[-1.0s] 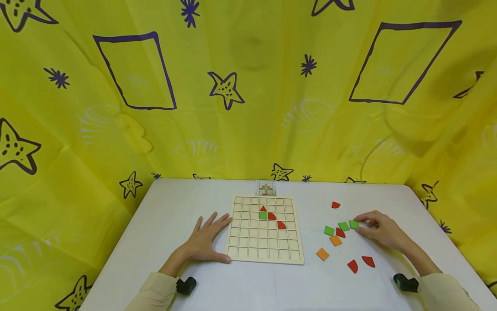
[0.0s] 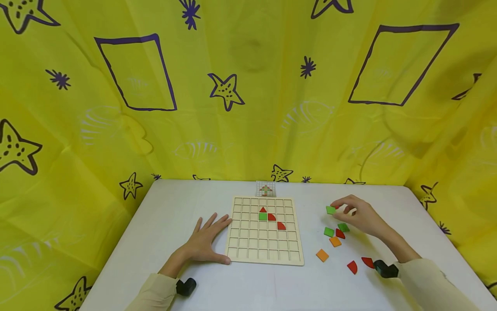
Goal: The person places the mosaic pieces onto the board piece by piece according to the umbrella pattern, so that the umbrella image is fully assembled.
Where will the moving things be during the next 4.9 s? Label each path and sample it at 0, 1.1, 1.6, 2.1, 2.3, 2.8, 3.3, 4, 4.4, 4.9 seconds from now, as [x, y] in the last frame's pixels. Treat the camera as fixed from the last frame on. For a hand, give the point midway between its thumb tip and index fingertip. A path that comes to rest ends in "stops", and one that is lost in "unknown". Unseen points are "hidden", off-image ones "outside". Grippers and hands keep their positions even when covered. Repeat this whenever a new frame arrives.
green square mosaic tile: [331, 210] [274, 211] [266, 219] [263, 222] stops
right hand: [337, 212] [279, 214] [270, 222] [267, 225] [267, 225] [267, 226] [268, 227] [291, 224] [321, 223] [348, 225]

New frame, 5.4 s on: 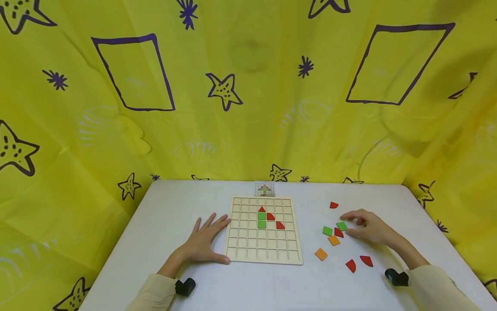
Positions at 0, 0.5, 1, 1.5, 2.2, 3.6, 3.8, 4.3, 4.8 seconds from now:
green square mosaic tile: [342, 226] [341, 226] [342, 225] [339, 217] [314, 213] [273, 220] [272, 222] stops
right hand: [347, 226] [348, 228] [348, 227] [345, 219] [320, 216] [278, 223] [277, 225] stops

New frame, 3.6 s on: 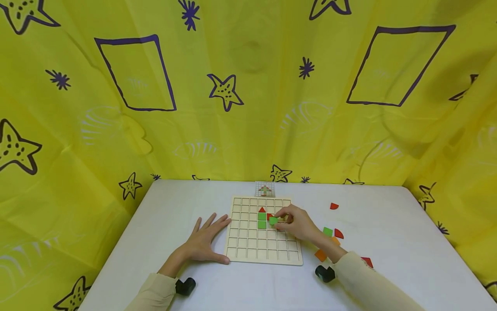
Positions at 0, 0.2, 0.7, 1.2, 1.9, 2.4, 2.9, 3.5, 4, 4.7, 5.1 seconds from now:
green square mosaic tile: [328, 232] [328, 232] [328, 232] [328, 232] [328, 232] [328, 232] [328, 232] [328, 232] [329, 230] [328, 231] [323, 223]
right hand: [279, 223] [277, 225] [276, 227] [276, 227] [290, 224] [312, 224] [327, 225] [328, 232] [331, 234] [332, 233] [328, 226]

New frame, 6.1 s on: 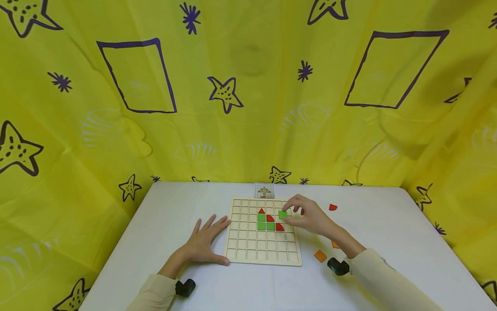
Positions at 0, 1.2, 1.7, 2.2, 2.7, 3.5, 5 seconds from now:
green square mosaic tile: [283, 214] [253, 221] [253, 224] stops
right hand: [287, 217] [255, 224] [256, 226] [256, 227] [255, 225] [272, 216] [335, 206]

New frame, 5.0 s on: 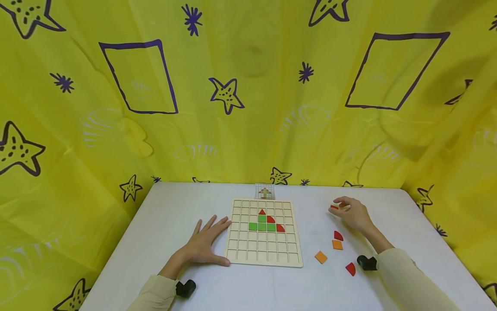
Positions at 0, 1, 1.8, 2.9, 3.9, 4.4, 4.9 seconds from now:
red quarter-circle mosaic tile: [334, 207] [334, 210] [332, 210] [332, 211] [312, 204] [290, 203] [267, 206]
right hand: [335, 208] [337, 212] [335, 213] [337, 214] [317, 206] [295, 205] [273, 209]

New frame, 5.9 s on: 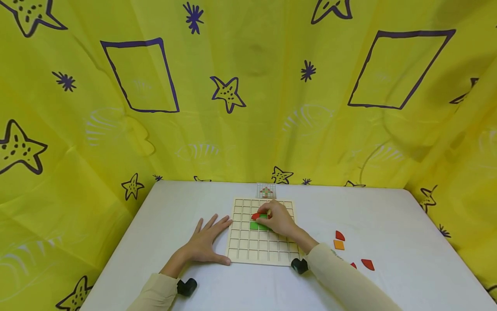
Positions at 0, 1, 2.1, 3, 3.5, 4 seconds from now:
right hand: [260, 218] [258, 219] [263, 214] [301, 214] [331, 224] [351, 241]

